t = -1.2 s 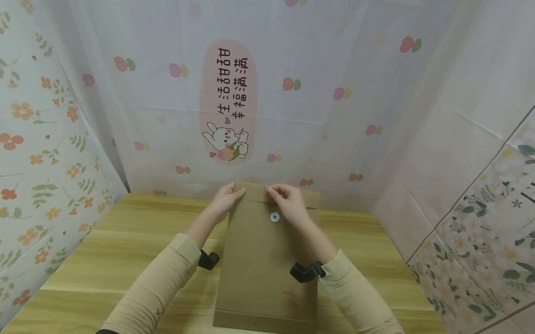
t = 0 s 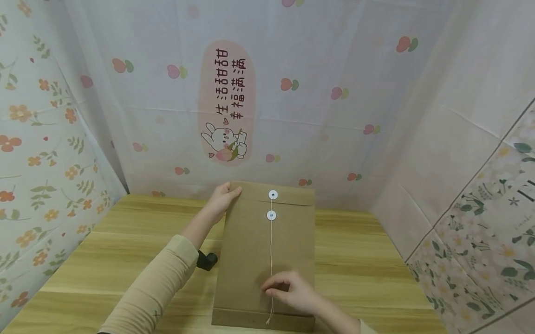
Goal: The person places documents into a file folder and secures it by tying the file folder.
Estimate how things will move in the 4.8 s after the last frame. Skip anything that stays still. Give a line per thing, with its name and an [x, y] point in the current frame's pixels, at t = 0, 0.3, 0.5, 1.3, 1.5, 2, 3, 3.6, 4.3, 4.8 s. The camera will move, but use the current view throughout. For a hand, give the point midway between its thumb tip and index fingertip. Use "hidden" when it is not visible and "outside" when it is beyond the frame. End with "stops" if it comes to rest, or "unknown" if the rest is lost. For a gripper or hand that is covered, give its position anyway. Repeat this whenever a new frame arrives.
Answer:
brown kraft file folder with string tie: [267, 252] [266, 253] [267, 253] [278, 236] [280, 236] [297, 244] [322, 271] [324, 276] [319, 272] [319, 272]
left hand: [244, 190] [243, 189] [243, 187] [227, 190] [226, 195] [235, 216] [266, 271] [270, 276] [268, 269] [270, 272]
right hand: [269, 290] [301, 248] [309, 247] [333, 263] [343, 260] [349, 260] [374, 258] [372, 264] [370, 260] [342, 257]

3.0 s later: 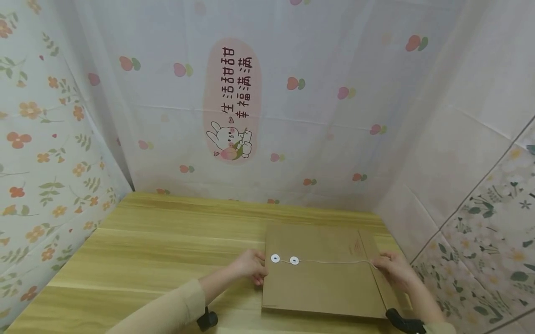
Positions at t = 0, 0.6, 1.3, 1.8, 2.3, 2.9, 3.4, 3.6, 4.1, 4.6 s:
right hand: [379, 259] [377, 265] [375, 261] [346, 257] [327, 270] [330, 279] [320, 256] [311, 248] [288, 244] [275, 249]

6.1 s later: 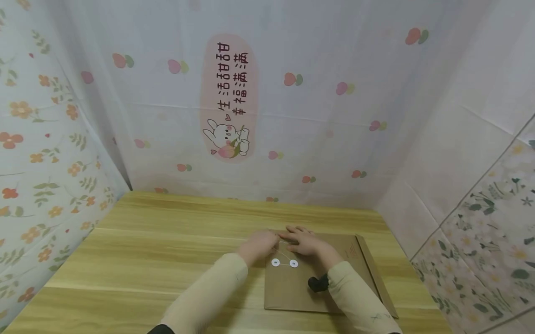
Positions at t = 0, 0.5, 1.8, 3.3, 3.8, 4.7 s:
left hand: [278, 252] [275, 257] [269, 265] [242, 261] [257, 288] [283, 309]

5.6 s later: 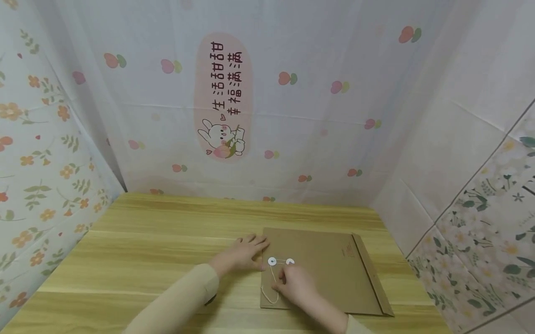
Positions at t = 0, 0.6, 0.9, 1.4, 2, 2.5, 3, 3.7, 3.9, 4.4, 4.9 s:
right hand: [279, 286] [287, 283] [290, 282] [314, 276] [311, 253] [293, 244] [274, 246] [277, 240] stops

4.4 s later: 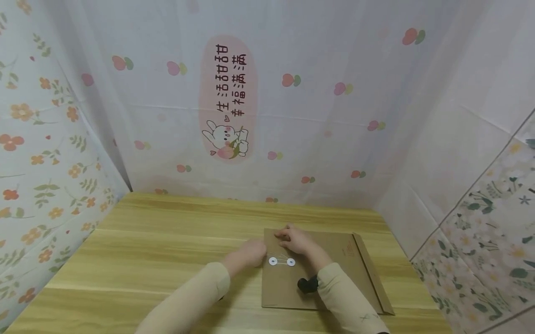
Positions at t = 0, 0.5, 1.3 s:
left hand: [266, 258] [261, 271] unknown

